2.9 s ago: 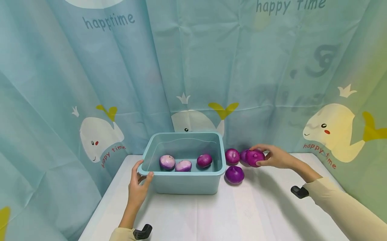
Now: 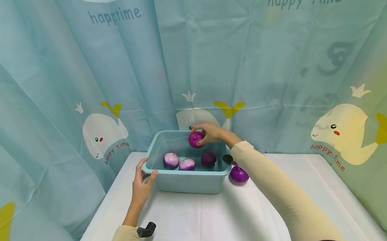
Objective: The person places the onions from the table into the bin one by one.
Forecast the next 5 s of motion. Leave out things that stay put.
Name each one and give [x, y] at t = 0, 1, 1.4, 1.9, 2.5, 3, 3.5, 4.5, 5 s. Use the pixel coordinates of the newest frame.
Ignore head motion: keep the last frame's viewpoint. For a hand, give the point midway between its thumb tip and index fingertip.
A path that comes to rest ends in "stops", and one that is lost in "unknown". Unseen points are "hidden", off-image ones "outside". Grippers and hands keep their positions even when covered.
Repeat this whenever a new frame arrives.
magenta onion: [197, 139] [198, 160] stops
violet onion with a pale side: [255, 158] [255, 158] [255, 158] [255, 158] [255, 158] [253, 156] [254, 156] [254, 157] [261, 141]
right hand: [194, 140] [205, 134] [225, 132] [244, 133] [252, 144] [253, 153] [253, 155] [253, 155] [260, 142]

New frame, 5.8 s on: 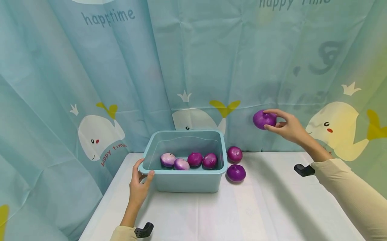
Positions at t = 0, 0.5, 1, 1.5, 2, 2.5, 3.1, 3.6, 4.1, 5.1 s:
violet onion with a pale side: [264, 120] [257, 121] [224, 123] [201, 129] [192, 135] [190, 137] [184, 152] stops
right hand: [265, 120] [256, 122] [223, 124] [198, 130] [189, 136] [186, 138] [188, 134] [210, 130] [233, 134] [240, 152]

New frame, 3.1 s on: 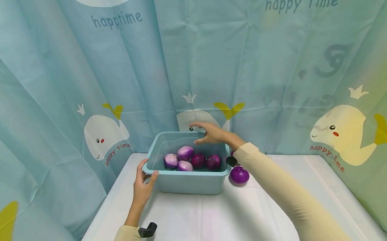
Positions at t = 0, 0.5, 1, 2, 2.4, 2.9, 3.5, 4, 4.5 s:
dark purple onion: [239, 175] [239, 175] [239, 175] [239, 175] [239, 175] [239, 174] [240, 174] [242, 170] [253, 147]
right hand: [192, 135] [214, 131] [238, 135] [244, 154] [240, 167] [239, 174] [239, 174] [241, 171] [252, 148]

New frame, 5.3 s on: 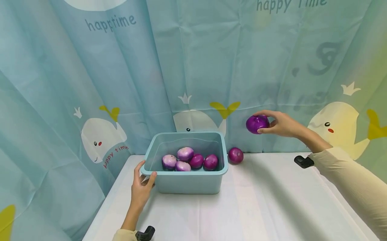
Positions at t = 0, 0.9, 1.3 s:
dark purple onion: [258, 124] [218, 128] [203, 132]
right hand: [256, 124] [216, 129] [201, 133]

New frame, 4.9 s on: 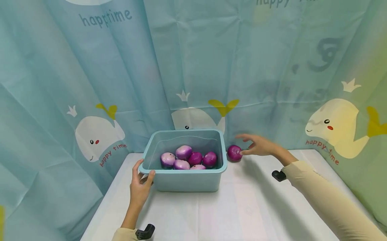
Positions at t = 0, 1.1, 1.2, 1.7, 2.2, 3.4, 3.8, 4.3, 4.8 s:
reddish purple onion: [235, 153] [234, 154] [234, 154] [234, 156] [240, 148] [250, 129] [245, 130] [226, 126] [205, 127]
right hand: [239, 146] [233, 155] [232, 155] [231, 156] [237, 150] [248, 130] [244, 130] [224, 127] [203, 128]

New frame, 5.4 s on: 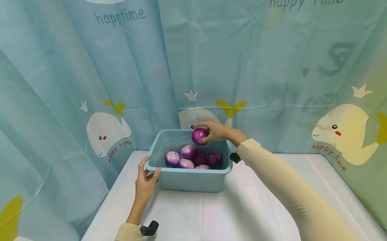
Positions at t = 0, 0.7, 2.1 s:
reddish purple onion: [201, 136] [200, 137] [215, 166]
right hand: [197, 137] [197, 137] [240, 137]

